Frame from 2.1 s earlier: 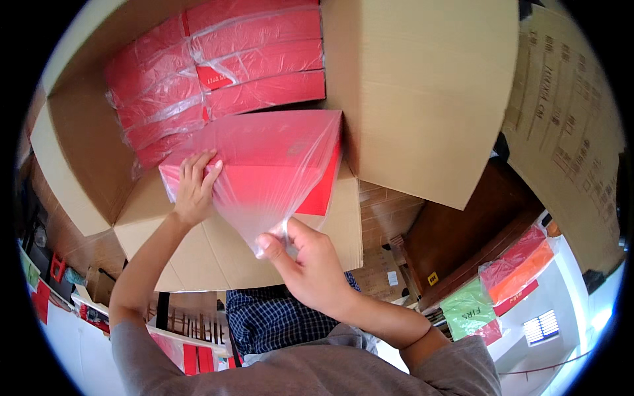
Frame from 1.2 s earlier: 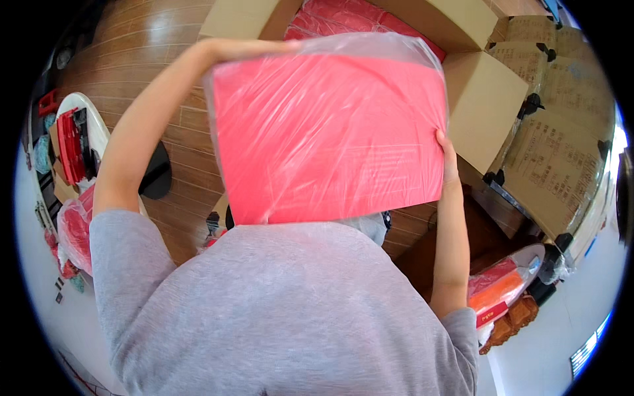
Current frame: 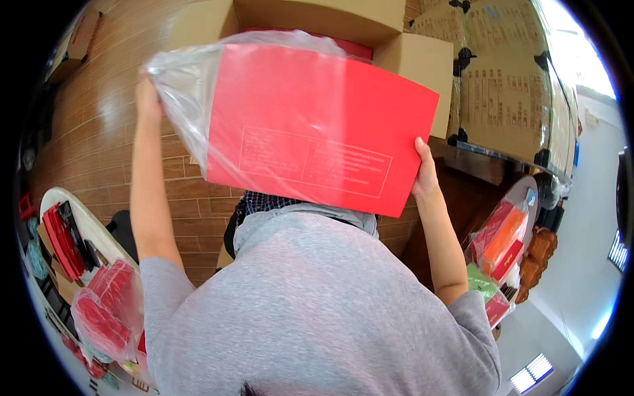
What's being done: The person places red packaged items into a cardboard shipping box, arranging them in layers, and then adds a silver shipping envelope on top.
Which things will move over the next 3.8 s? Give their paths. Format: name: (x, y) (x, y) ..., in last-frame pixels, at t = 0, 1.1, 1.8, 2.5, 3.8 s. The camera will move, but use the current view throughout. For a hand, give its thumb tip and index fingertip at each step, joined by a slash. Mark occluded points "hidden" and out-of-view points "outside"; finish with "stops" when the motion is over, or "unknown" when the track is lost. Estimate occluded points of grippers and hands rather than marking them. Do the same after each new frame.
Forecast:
red box in clear plastic bag: (317, 129) (342, 130) (344, 132) (341, 114) (306, 164)
left hand: (145, 69)/(161, 66) (230, 74)/(221, 67) (248, 75)/(249, 66) (324, 117)/(325, 88) (215, 161)/(217, 154)
right hand: (417, 137)/(397, 130) (426, 167)/(406, 159) (418, 163)/(412, 153) (375, 151)/(410, 134) (297, 218)/(284, 203)

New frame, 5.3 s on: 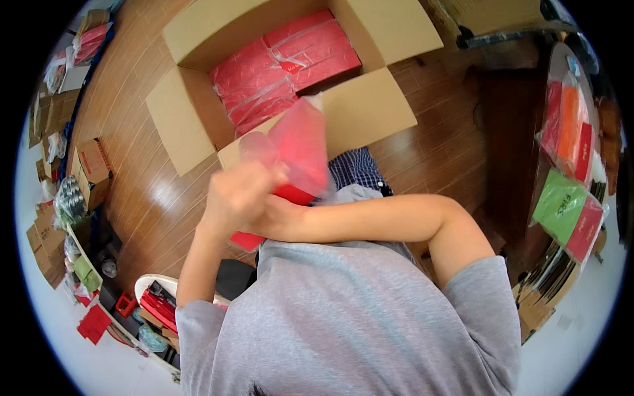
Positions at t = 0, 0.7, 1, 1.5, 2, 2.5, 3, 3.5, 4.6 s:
red box in clear plastic bag: (289, 163) (320, 148) (368, 114) (382, 74) (377, 81) (353, 55) (341, 62) (322, 75) (422, 78)
left hand: (270, 180)/(270, 177) (225, 141)/(224, 132) (254, 146)/(246, 138) (263, 153)/(262, 154) (249, 167)/(264, 169) (284, 231)/(291, 234) (286, 225)/(274, 241) (325, 84)/(297, 54) (382, 119)/(390, 38)
right hand: (250, 214)/(232, 203) (361, 196)/(338, 136) (407, 156)/(384, 102) (442, 94)/(422, 37) (431, 85)/(407, 28) (438, 17)/(419, 26) unknown

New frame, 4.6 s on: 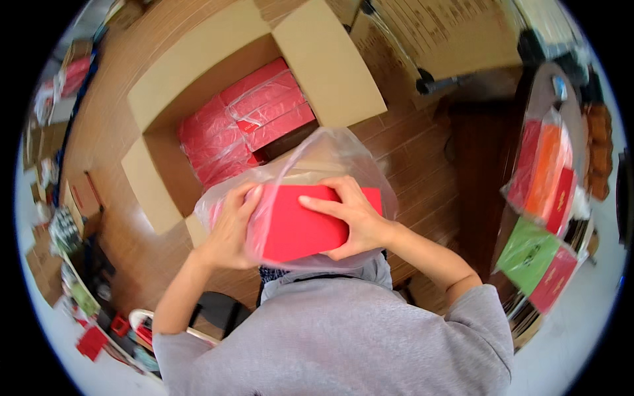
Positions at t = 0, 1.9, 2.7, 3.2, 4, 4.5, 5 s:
red box in clear plastic bag: (302, 218) hidden hidden (269, 142) (261, 130) stops
red box in clear plastic bag: (243, 89) (243, 89) (243, 89) (243, 89) (243, 89) (238, 77) (235, 78)
left hand: (270, 255)/(261, 188) (254, 138)/(252, 130) (275, 136)/(277, 119) (272, 158)/(272, 141) (232, 170)/(232, 170) stops
right hand: (326, 248)/(301, 198) (324, 206)/(325, 201) (355, 218)/(354, 222) (374, 186)/(377, 187) (262, 62)/(264, 62) (266, 64)/(275, 57) (266, 60)/(273, 54)

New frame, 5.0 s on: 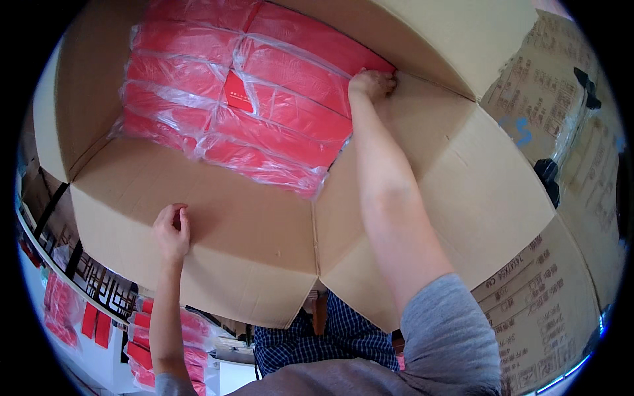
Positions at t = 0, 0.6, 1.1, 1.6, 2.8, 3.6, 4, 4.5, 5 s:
red box in clear plastic bag: (319, 42) (317, 43) (318, 38) (317, 38) (311, 46) (268, 289) (309, 209) (296, 178) (286, 156)
left hand: (182, 210)/(183, 208) (181, 211)/(181, 209) (183, 210)/(183, 210) (183, 211)/(184, 212) (185, 207)/(185, 209) (235, 219)/(163, 203) (219, 247)/(202, 204) (193, 241)/(171, 205) (233, 186)/(216, 149)
right hand: (377, 72)/(390, 77) (380, 71)/(388, 76) (378, 68)/(388, 74) (367, 56)/(364, 64) (404, 63)/(399, 65) (207, 370)/(234, 356) (182, 307)/(189, 304) (176, 320)/(178, 311) (460, 273)/(490, 264)

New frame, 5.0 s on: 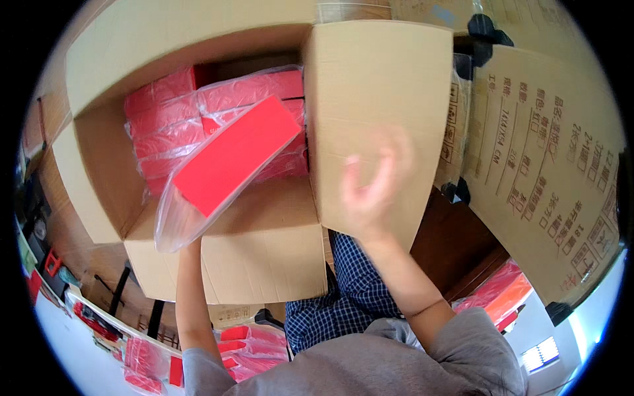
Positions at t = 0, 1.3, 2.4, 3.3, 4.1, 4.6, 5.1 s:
red box in clear plastic bag: (236, 156) (180, 174) (169, 177) (141, 266) (147, 286) (147, 280) (153, 272)
red box in clear plastic bag: (250, 89) (259, 94) (254, 86) hidden hidden (209, 83) (228, 95)
left hand: (204, 188)/(189, 172) (194, 220)/(181, 221) (179, 226)/(167, 228) (158, 327)/(155, 320) (168, 339)/(165, 330) (181, 324)/(171, 325) (180, 334)/(173, 332)
right hand: (354, 158)/(377, 130) (273, 105)/(283, 73) (272, 100)/(248, 79) unknown

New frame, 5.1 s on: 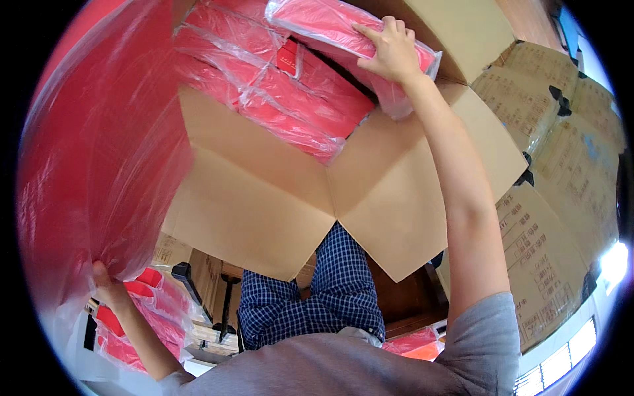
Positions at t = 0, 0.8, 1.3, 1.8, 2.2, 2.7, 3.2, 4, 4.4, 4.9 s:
red box in clear plastic bag: (99, 148) (87, 117) (97, 111) (275, 84) (353, 74) (352, 60) (399, 45) (350, 33) stops
red box in clear plastic bag: (347, 42) (348, 49) (345, 47) (382, 90) hidden hidden hidden (340, 53) stops
left hand: (93, 260)/(82, 248) (53, 247)/(42, 241) (81, 224)/(62, 217) (210, 68)/(194, 27) (311, 34)/(336, 8) (328, 13)/outside (352, 50)/(400, 33) (242, 71)/(240, 44) (159, 237)/(139, 227) (200, 280)/(197, 269)
right hand: (363, 59)/(357, 26) (346, 67)/(360, 52) (343, 68)/(357, 36) (344, 76)/(364, 62) (322, 109)/(327, 107) (353, 131)/(356, 121) (421, 73)/(450, 76) (353, 60)/(365, 49) (347, 114)/(357, 105) (294, 181)/(309, 144)

